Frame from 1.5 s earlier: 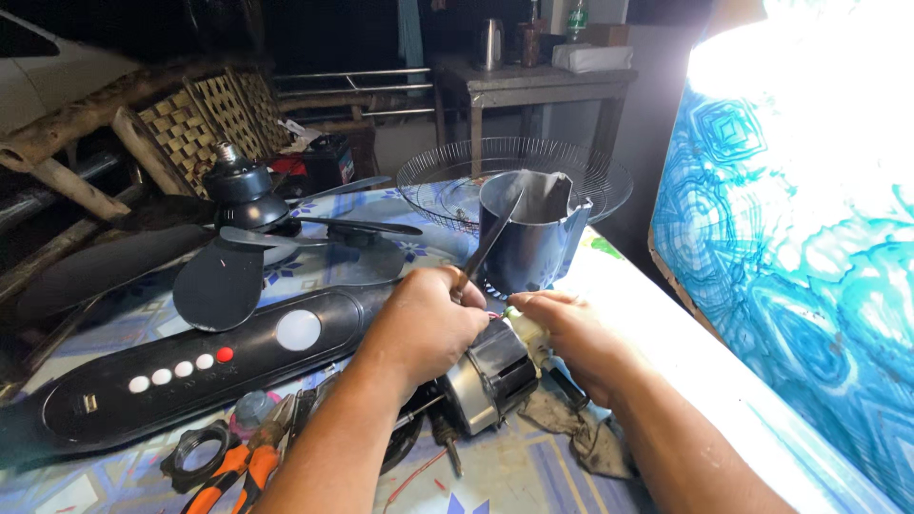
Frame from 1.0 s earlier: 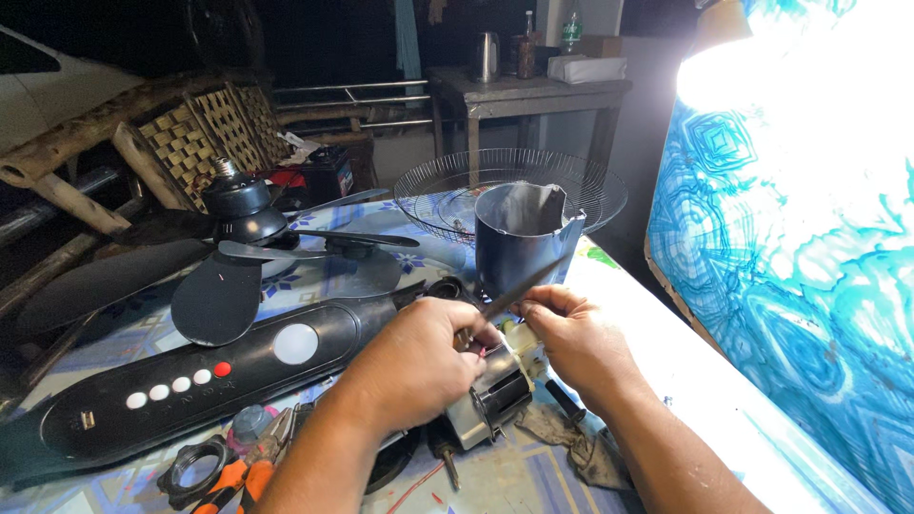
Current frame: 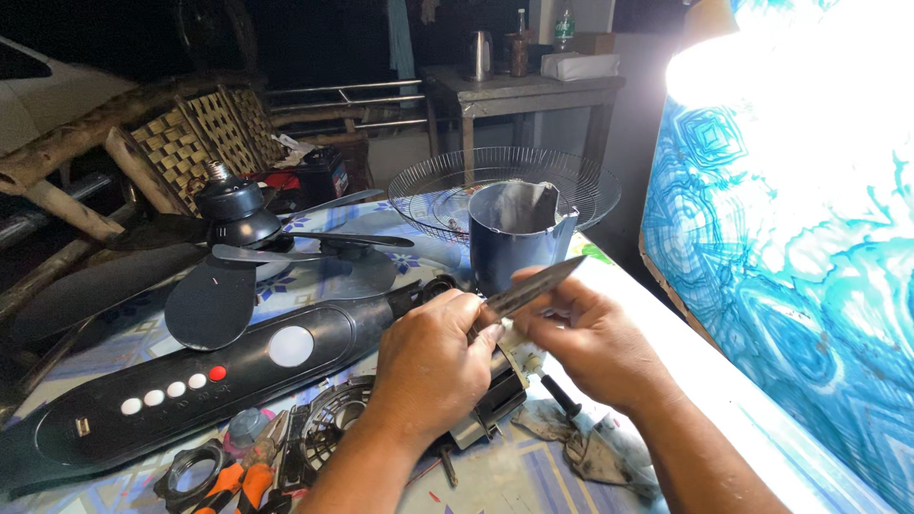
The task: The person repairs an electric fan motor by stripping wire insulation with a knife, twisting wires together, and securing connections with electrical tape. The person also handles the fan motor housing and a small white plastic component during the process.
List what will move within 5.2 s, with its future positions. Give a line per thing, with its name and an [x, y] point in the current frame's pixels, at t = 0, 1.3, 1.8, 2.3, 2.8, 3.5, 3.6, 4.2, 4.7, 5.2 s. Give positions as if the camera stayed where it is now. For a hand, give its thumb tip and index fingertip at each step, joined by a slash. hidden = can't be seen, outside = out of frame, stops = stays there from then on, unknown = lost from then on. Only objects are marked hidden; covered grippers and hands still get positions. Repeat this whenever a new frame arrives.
knife with wooden handle: [503, 304] [520, 327] [515, 356] [498, 339] [482, 323] [455, 316] [453, 313] [429, 313] [431, 319] [340, 325]
metal fan motor: [490, 393] [528, 384] [519, 400] [500, 401] [508, 400] [486, 397] [485, 394] [483, 398] [484, 400] [499, 384]
left hand: [495, 332]/[487, 329] [503, 363]/[501, 354] [497, 376]/[492, 378] [469, 360]/[477, 341] [485, 353]/[485, 341] [460, 356]/[442, 340] [453, 354]/[440, 342] [447, 342]/[440, 347] [445, 344]/[438, 353] [367, 368]/[361, 371]
right hand: [523, 321]/[517, 288] [520, 359]/[522, 318] [521, 366]/[511, 328] [529, 359]/[525, 316] [533, 352]/[533, 300] [534, 345]/[526, 315] [532, 346]/[524, 315] [532, 349]/[526, 318] [531, 342]/[531, 306] [558, 339]/[559, 303]

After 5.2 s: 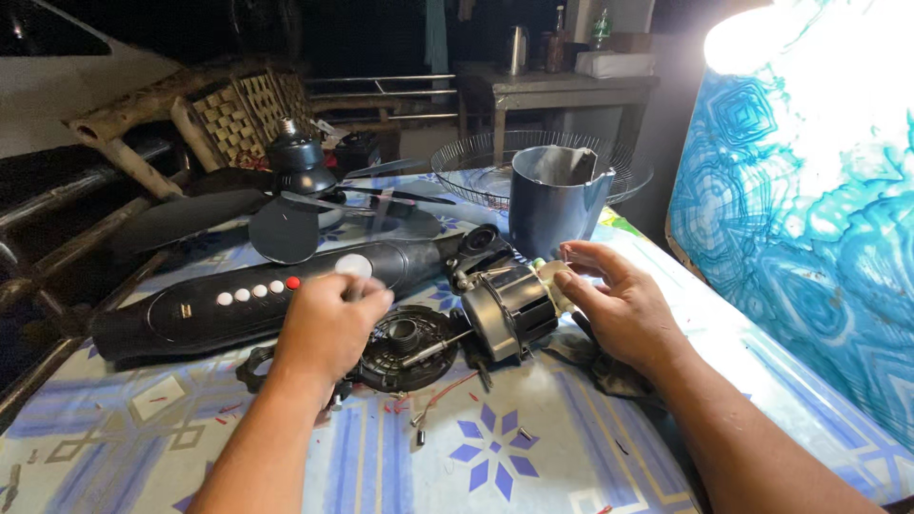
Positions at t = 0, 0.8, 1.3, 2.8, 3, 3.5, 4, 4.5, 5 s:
knife with wooden handle: [366, 254] hidden hidden hidden [330, 368] stops
metal fan motor: [508, 310] [493, 308] [497, 311] [472, 322] stops
left hand: [389, 292]/[382, 297] [427, 354]/[401, 352] [441, 332]/[422, 318] [442, 288]/[442, 286] [429, 292]/[433, 295] [436, 288]/[434, 294] [428, 285]/[427, 287] [455, 316]/[448, 300] [458, 296]/[455, 289]
right hand: [563, 279]/[565, 251] [556, 278]/[562, 243] [530, 283]/[523, 272] [506, 241]/[504, 251] [512, 261]/[505, 230] [484, 271]/[509, 302] [533, 265]/[525, 262] [498, 273]/[496, 279] [488, 289]/[482, 277]

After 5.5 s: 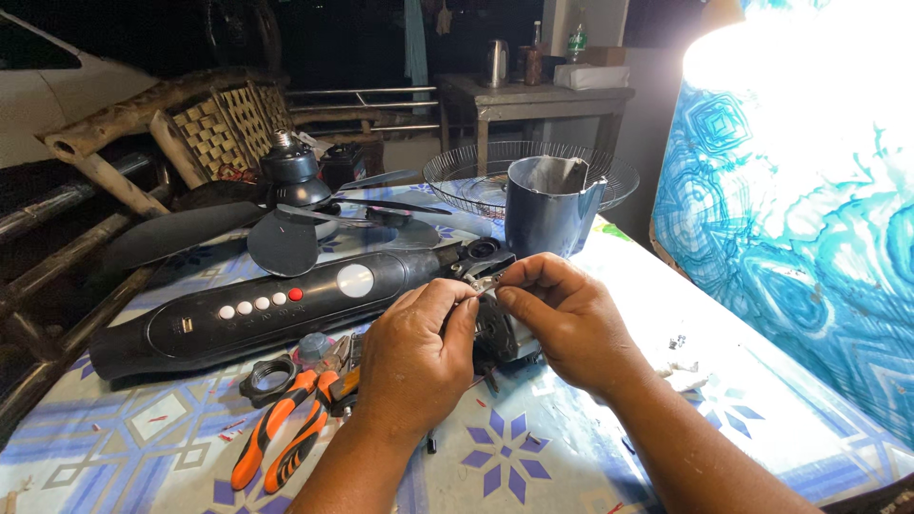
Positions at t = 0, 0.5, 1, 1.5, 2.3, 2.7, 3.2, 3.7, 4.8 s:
right hand: [505, 296]/[502, 288] [495, 303]/[503, 282] [500, 304]/[508, 278] [494, 306]/[499, 285] [497, 307]/[499, 290] [498, 307]/[500, 290] [500, 307]/[500, 289] [500, 308]/[501, 289] [493, 322]/[506, 300]

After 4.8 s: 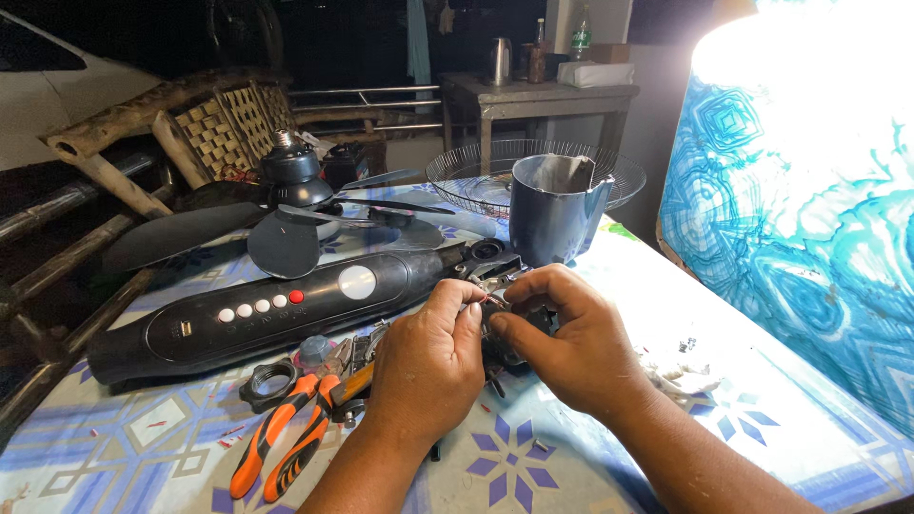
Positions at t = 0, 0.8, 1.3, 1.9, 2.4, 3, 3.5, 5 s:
metal fan motor: [511, 334] [511, 334] [511, 334] [509, 320] [529, 315] [550, 319] [531, 312] [531, 312]
short red wire: [490, 297] [490, 297] [487, 298] [474, 294] [412, 304] [393, 308] [400, 322] [460, 333]
long red wire with connector: hidden hidden hidden hidden [458, 401] [458, 401] [458, 401] [505, 279]
left hand: [477, 306]/[480, 297] [477, 311]/[480, 306] [476, 306]/[476, 299] [465, 299]/[467, 293] [423, 300]/[425, 301] [387, 280]/[395, 270] [389, 290]/[394, 281] [441, 322]/[443, 317]
right hand: [499, 325]/[512, 302] [514, 319]/[500, 292] [513, 330]/[499, 289] [516, 311]/[510, 267] [531, 336]/[541, 268] [565, 335]/[545, 276] [571, 330]/[574, 287] [536, 245]/[526, 244]

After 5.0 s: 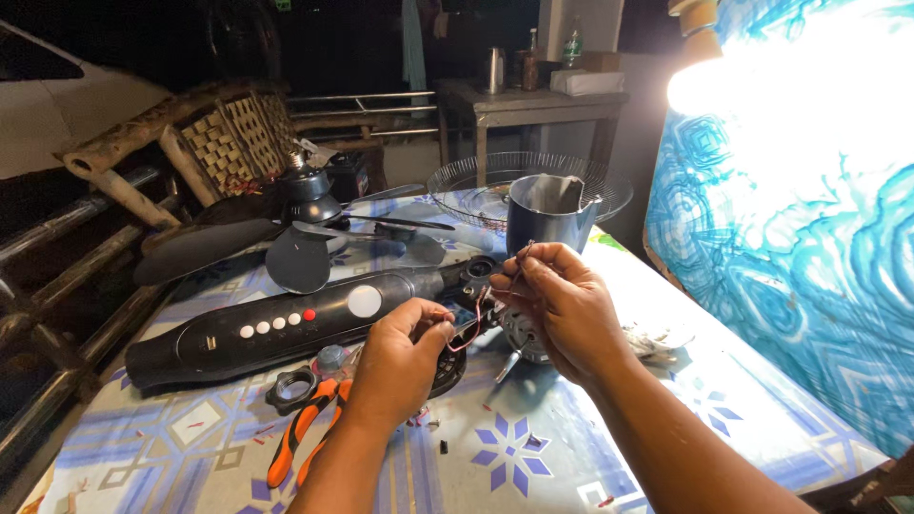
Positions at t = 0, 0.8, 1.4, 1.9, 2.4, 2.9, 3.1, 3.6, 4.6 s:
metal fan motor: [528, 331] [528, 331] [528, 331] [537, 319] [544, 300] [493, 310] [487, 309] [504, 319] [504, 319]
short red wire: [466, 337] [458, 335] [456, 332] [375, 296] [430, 304] [427, 306] [425, 307] [422, 309] [458, 325]
long red wire with connector: [507, 290] [508, 297] [486, 442] stops
left hand: [448, 327]/[449, 322] [439, 324]/[443, 318] [449, 323]/[453, 323] [362, 288]/[368, 289] [425, 316]/[425, 310] [437, 322]/[437, 318] [398, 299]/[399, 300] [428, 308]/[423, 307] [458, 328]/[453, 320]
right hand: [534, 258]/[524, 257] [546, 219]/[538, 221] [469, 352]/[467, 325] [527, 325]/[566, 271] [550, 282]/[559, 267] [482, 304]/[522, 282] [478, 305]/[516, 281] [569, 291]/[576, 276] [560, 335]/[551, 328]

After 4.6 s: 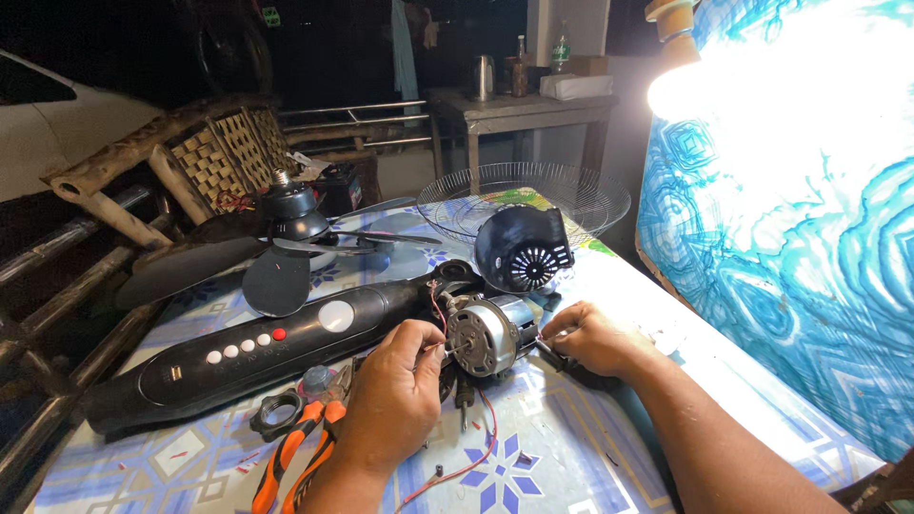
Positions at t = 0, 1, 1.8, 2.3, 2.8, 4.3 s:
dirty rag: [654, 348] [654, 348] [654, 348] [605, 364] [582, 371] [605, 380]
short red wire: [440, 344] [435, 348] [444, 349] [413, 322] [421, 311] [455, 315]
left hand: [440, 347]/[435, 339] [435, 350]/[432, 342] [443, 355]/[438, 347] [412, 321]/[414, 315] [417, 321]/[420, 313] [440, 335]/[444, 325]
right hand: [550, 346]/[541, 339] [539, 341]/[543, 336] [552, 327]/[558, 328] [508, 271]/[507, 258] [572, 275]/[567, 270] [478, 302]/[468, 298]

